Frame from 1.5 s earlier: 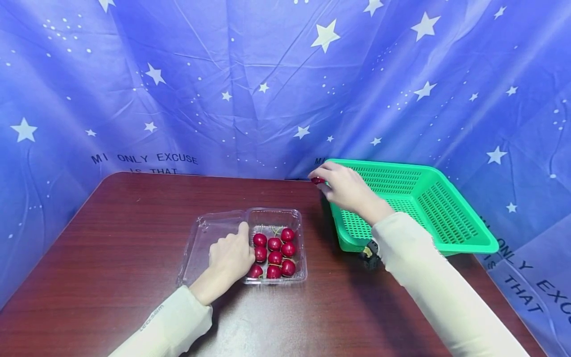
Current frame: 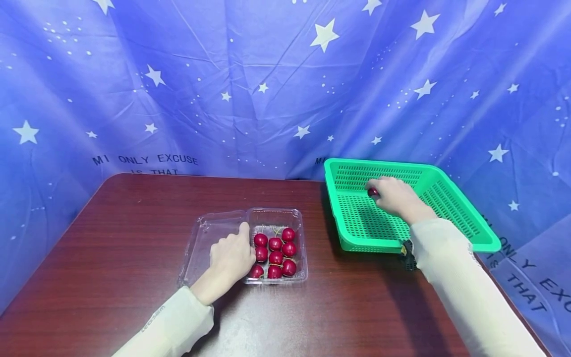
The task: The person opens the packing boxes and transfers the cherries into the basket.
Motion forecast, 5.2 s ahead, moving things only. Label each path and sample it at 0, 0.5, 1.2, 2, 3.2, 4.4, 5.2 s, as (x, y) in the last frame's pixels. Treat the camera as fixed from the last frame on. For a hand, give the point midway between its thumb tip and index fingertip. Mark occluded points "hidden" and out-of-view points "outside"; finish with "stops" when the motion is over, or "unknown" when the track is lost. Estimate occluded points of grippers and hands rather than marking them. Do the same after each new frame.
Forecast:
dark red cherry: (373, 192) (387, 202) (385, 208) (370, 234) stops
right hand: (377, 194) (391, 203) (390, 209) (388, 212) (372, 188) (313, 196) (292, 217)

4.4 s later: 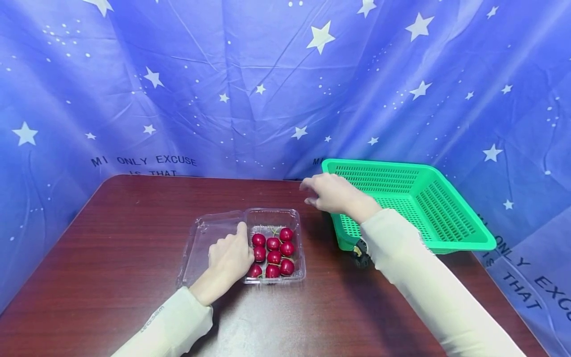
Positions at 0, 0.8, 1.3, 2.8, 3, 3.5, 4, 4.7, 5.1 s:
dark red cherry: (285, 234) (285, 234) (285, 234) hidden hidden hidden (282, 235) (288, 214) (301, 198)
right hand: (310, 196) (290, 217) (288, 232) (291, 242) (289, 242) (289, 242) (288, 236) (294, 218) (304, 202)

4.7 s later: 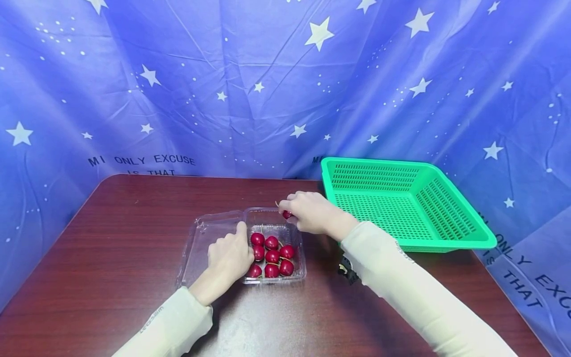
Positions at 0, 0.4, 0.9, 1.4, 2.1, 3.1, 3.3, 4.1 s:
dark red cherry: (287, 213) (300, 198) (320, 188) (344, 182) (363, 188) (385, 202) (385, 203) (394, 219)
right hand: (293, 218) (304, 202) (323, 193) (346, 186) (367, 191) (390, 205) stops

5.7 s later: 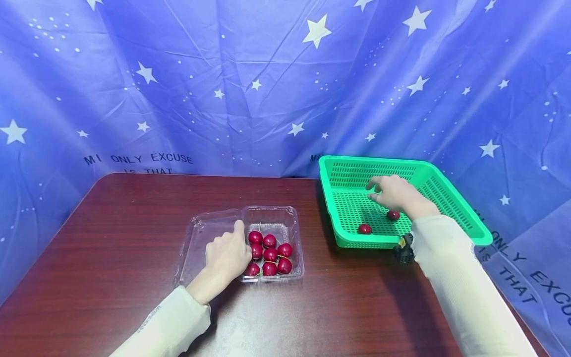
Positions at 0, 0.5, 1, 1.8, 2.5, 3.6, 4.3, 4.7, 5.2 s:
right hand: (375, 193) (356, 187) (332, 179) (293, 192) (270, 218) (260, 240) stops

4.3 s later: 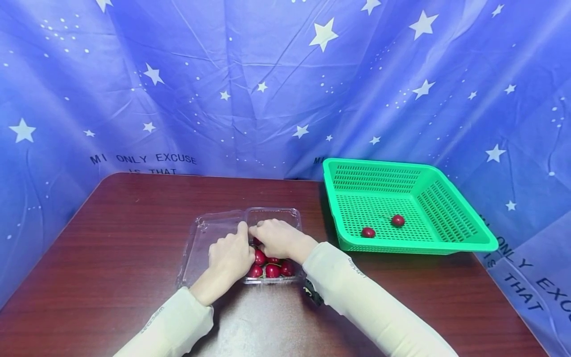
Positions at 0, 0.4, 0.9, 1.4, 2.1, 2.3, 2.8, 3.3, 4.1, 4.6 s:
dark red cherry: (258, 241) (258, 240) (260, 239) (263, 233) (272, 221) (272, 221) (280, 210) (291, 201) (321, 181) (343, 180)
right hand: (264, 243) (265, 244) (268, 242) (269, 237) (277, 225) (277, 225) (284, 214) (295, 205) (325, 186) (348, 183)

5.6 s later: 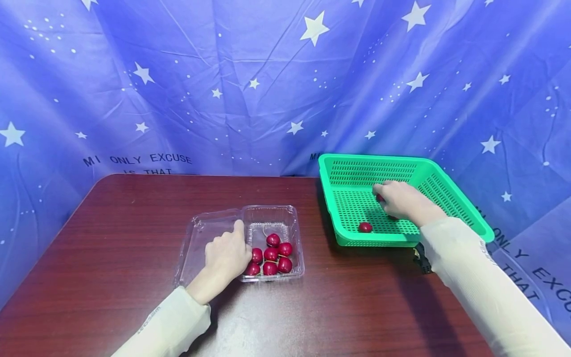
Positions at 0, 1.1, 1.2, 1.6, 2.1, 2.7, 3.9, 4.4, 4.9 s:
dark red cherry: (380, 197) (385, 206) (385, 207) (384, 210) (380, 218) (380, 218) (380, 218) (380, 218) hidden
right hand: (387, 201) (392, 210) (393, 211) (392, 215) (390, 215) (392, 210) (366, 188) (344, 183) (323, 187)

